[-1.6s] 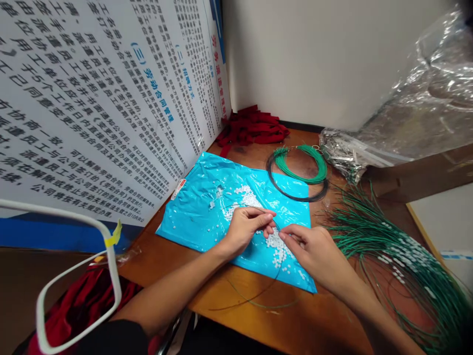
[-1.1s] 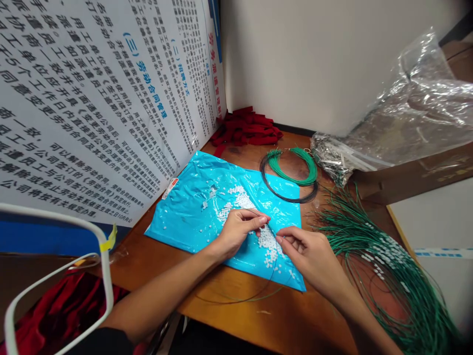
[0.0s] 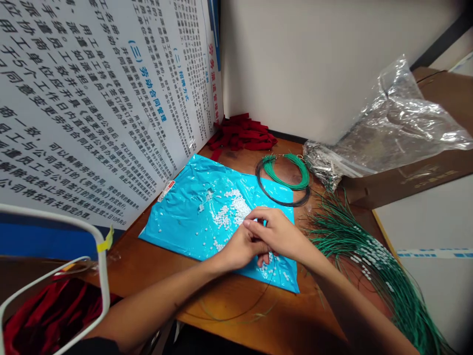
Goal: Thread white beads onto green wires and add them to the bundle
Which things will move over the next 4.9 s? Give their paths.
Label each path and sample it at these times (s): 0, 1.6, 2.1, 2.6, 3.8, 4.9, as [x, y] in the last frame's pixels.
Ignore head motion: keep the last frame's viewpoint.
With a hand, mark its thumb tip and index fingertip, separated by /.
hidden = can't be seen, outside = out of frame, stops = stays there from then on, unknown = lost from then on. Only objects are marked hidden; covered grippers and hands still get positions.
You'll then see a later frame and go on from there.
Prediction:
thin green wire: [268, 282] [279, 288] [270, 232] hidden [328, 327] [306, 275]
left hand: [281, 246]/[271, 257] [289, 264]/[282, 272] [272, 230]/[271, 232] unknown

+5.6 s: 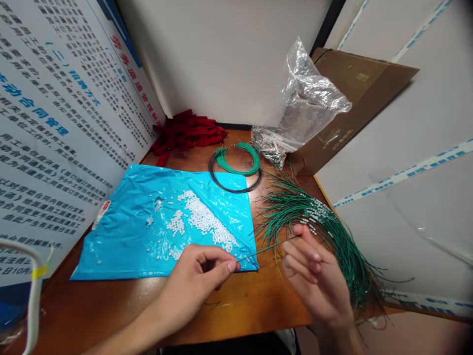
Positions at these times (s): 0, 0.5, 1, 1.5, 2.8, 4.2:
thin green wire: [266, 248] [281, 235] [253, 234] [237, 235] [227, 235] [226, 244]
left hand: [241, 263]/[240, 275] [234, 249]/[234, 262] [234, 243]/[238, 253] [225, 237]/[229, 244] [218, 235]/[225, 241] [219, 243]/[226, 251]
right hand: [302, 230]/[299, 231] [342, 214]/[339, 216] unknown

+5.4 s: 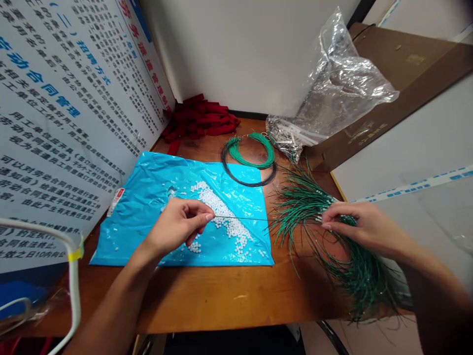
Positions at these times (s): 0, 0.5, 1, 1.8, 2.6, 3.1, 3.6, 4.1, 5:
thin green wire: [266, 220] [280, 212] [276, 208] [222, 225] [227, 227] [226, 228] [228, 227] [230, 227] [231, 230]
left hand: [216, 216]/[213, 222] [205, 210]/[203, 215] [180, 203]/[177, 207] [221, 222]/[221, 229] [224, 226]/[224, 231] [227, 228]/[226, 233] [230, 228]/[227, 229] [231, 226]/[227, 229] [229, 230]/[228, 234]

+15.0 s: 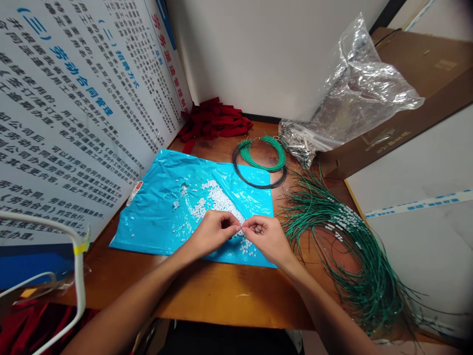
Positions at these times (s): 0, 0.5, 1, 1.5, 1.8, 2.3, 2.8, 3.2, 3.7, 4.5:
left hand: [238, 228]/[241, 231] [235, 233]/[234, 235] [237, 226]/[239, 229] [248, 231]/[246, 229] stops
right hand: [245, 229]/[242, 231] [251, 230]/[248, 232] [252, 229]/[250, 231] [251, 230]/[251, 233] [251, 232]/[250, 235] [251, 232]/[250, 236] [251, 231]/[249, 236] [251, 232]/[249, 236] [250, 232]/[249, 238] [251, 235]/[250, 240]

